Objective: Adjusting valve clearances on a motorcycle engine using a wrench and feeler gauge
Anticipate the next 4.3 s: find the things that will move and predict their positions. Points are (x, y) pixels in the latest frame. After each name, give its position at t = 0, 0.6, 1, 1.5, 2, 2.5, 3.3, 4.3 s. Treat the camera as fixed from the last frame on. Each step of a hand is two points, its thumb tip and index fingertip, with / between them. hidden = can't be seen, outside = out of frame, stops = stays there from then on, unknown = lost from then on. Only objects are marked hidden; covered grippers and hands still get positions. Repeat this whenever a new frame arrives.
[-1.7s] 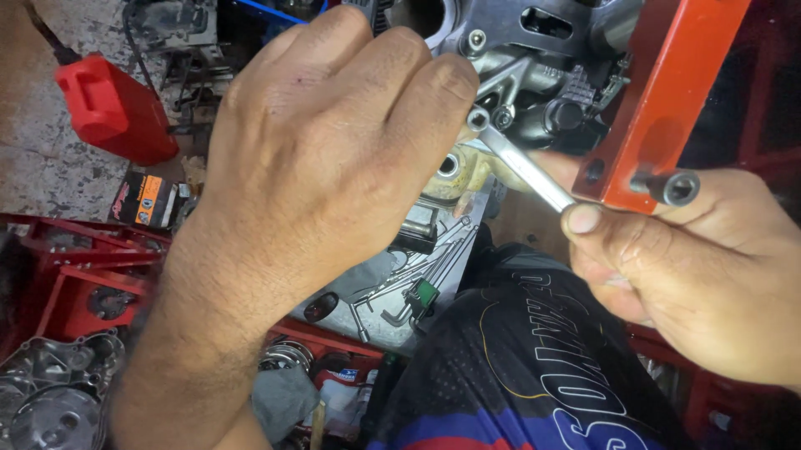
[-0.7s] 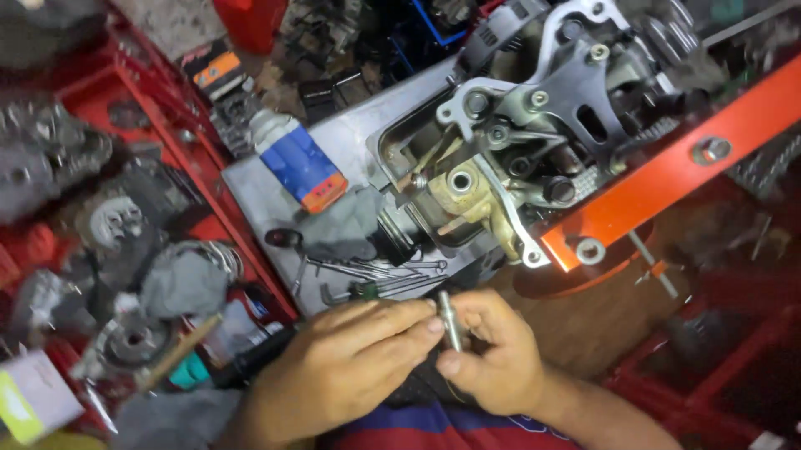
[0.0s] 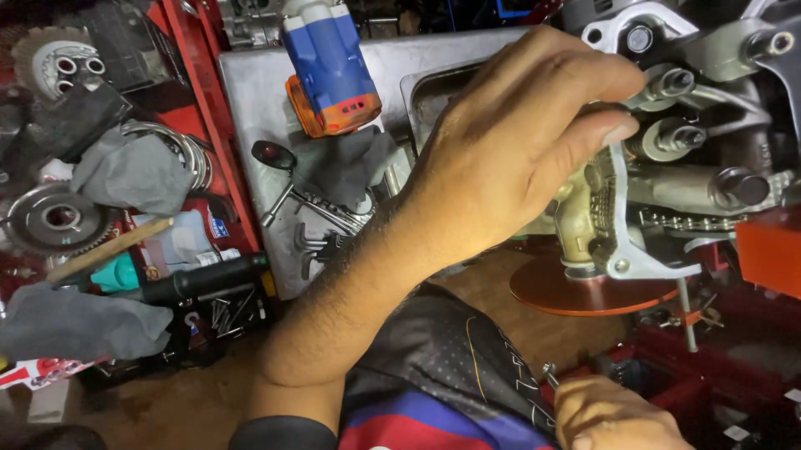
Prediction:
silver combination wrench: (553, 379) (535, 365) (528, 367) (525, 366) (524, 363) (525, 363) (523, 361) (520, 367)
thin steel feeler gauge: (630, 110) (607, 103) (632, 107) (641, 95) (641, 96) (640, 109) (625, 115) (630, 102)
left hand: (624, 120)/(631, 85) (580, 125)/(585, 98) (618, 117)/(621, 87) (622, 93)/(636, 80) (627, 101)/(641, 81) (621, 110)/(632, 99) (602, 130)/(609, 113) (615, 112)/(617, 97)
right hand: (573, 440)/(568, 438) (550, 442)/(541, 429) (534, 440)/(527, 434) (529, 440)/(523, 432) (526, 446)/(516, 429) (531, 448)/(520, 431) (537, 447)/(516, 431) outside/(513, 435)

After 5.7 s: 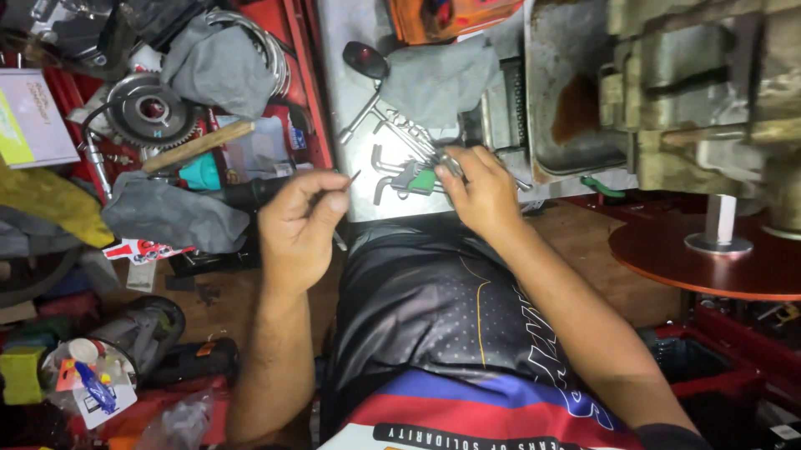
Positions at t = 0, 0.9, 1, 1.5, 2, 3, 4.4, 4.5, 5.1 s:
thin steel feeler gauge: (353, 179) (361, 181) (371, 179) (389, 185) (402, 187) (567, 315) (795, 324) (774, 316) (742, 210)
steel T-handle valve adjusting tool: (448, 164) (430, 147) (413, 140) hidden hidden (523, 294) outside outside (643, 160)
left hand: (341, 192)/(343, 180) (350, 191)/(352, 180) (358, 191)/(360, 180) (376, 198)/(380, 185) (390, 208)/(391, 191) (554, 315)/(551, 302) outside outside (745, 227)/(732, 210)
right hand: (442, 167)/(447, 156) (430, 163)/(435, 168) (418, 158)/(415, 157) (412, 151)/(412, 158) (427, 174)/(418, 149) (510, 296)/(529, 237) (757, 284)/(796, 266) (740, 285)/(778, 266) (666, 277)/(677, 267)

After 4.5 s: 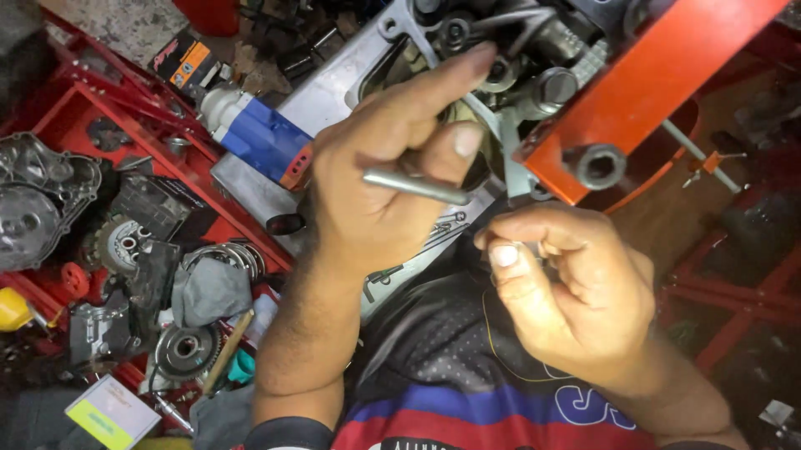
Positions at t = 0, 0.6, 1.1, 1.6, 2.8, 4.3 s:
thin steel feeler gauge: (532, 250) (482, 197) (483, 245) (497, 230) (504, 242) (473, 219)
steel T-handle valve adjusting tool: (416, 186) (404, 215) (403, 220) (448, 191) (456, 146) (487, 17)
left hand: (469, 133)/(473, 68) (478, 213)/(483, 197) (481, 213)/(485, 195) (489, 161)/(487, 136) (497, 120)/(487, 121) (496, 50)/(463, 42)
right hand: (500, 246)/(512, 220) (484, 259)/(485, 248) (486, 275)/(501, 244) (491, 219)/(461, 239) (513, 182)/(479, 221) (494, 186)/(465, 228)

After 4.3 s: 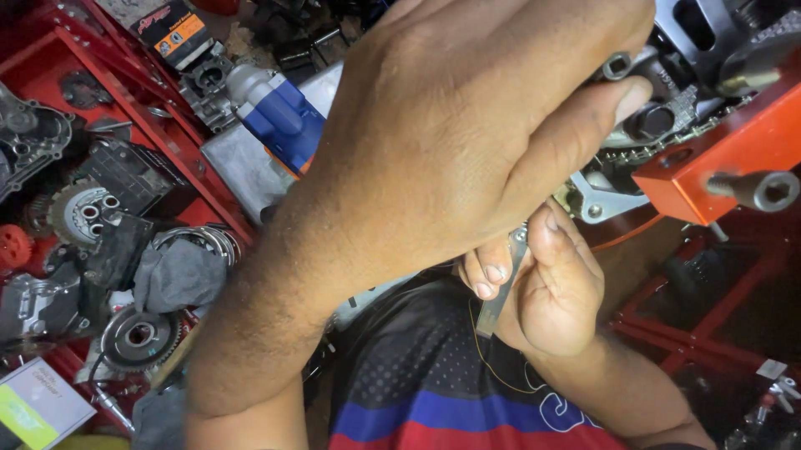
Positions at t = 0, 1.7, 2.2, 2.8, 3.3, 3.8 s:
thin steel feeler gauge: (516, 247) (524, 248) (531, 241) (534, 246) stops
steel T-handle valve adjusting tool: (615, 67) hidden hidden hidden (646, 93) hidden
left hand: (613, 98)/(584, 85) (567, 182)/(635, 107) (572, 174)/(611, 103) (575, 222)/(636, 134) (550, 194)/(616, 113) (532, 153)/(646, 132)
right hand: (543, 219)/(505, 255) (551, 227)/(516, 252) (555, 225)/(528, 255) (558, 227)/(529, 261) (555, 231)/(533, 262) (557, 231)/(525, 271)

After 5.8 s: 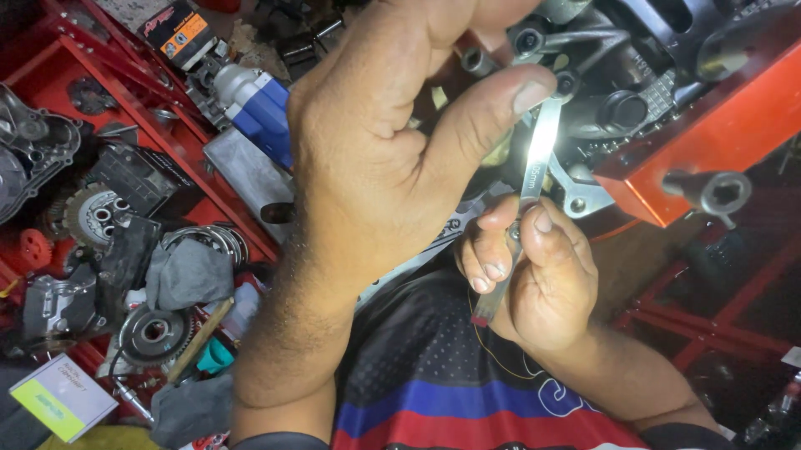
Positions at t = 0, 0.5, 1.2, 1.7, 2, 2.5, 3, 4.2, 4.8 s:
thin steel feeler gauge: (518, 228) (508, 226) (516, 235) (522, 236) (525, 237) (528, 258) (532, 242) (537, 240) (516, 274)
steel T-handle valve adjusting tool: (476, 59) (490, 128) (513, 66) (544, 88) (542, 65) (553, 163) (509, 175) (499, 143) (512, 153)
left hand: (532, 70)/(513, 18) (531, 130)/(523, 129) (558, 75)/(544, 35) (577, 95)/(562, 51) (536, 79)/(515, 40) (509, 87)/(484, 59) (481, 113)/(461, 98) (554, 136)/(535, 165) (551, 142)/(518, 120)
right hand: (540, 219)/(487, 222) (532, 224)/(487, 223) (529, 225)/(470, 212) (529, 224)/(473, 210) (531, 223)/(469, 209) (530, 226)/(483, 217) (542, 221)/(506, 248) (542, 220)/(495, 235) (539, 229)/(510, 263)

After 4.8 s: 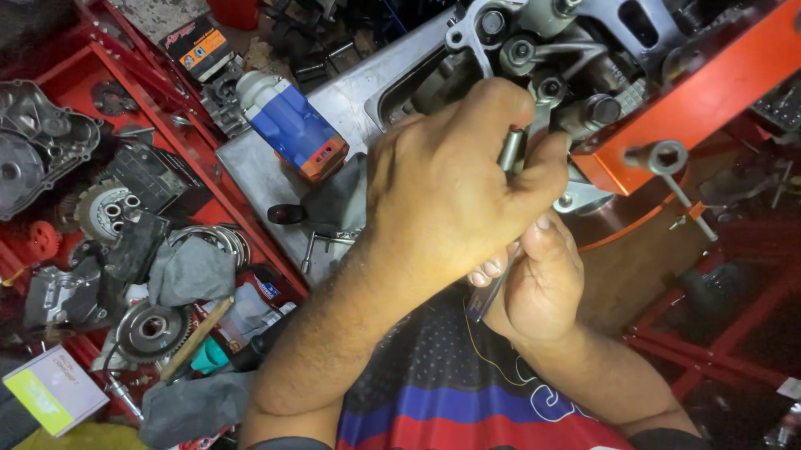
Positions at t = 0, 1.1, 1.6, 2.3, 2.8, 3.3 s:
silver combination wrench: hidden hidden hidden (423, 236) (441, 277) (612, 245)
thin steel feeler gauge: (511, 250) (482, 253) (493, 225) (509, 185) (509, 185) hidden
steel T-handle valve adjusting tool: (511, 150) hidden hidden (396, 87) (427, 94) (521, 137)
left hand: (546, 141)/(517, 120) (547, 94)/(523, 111) unknown
right hand: (534, 222)/(506, 255) (512, 229)/(487, 204) (449, 245)/(463, 251) (431, 249)/(429, 246) (478, 294)/(460, 277) (673, 286)/(629, 274)

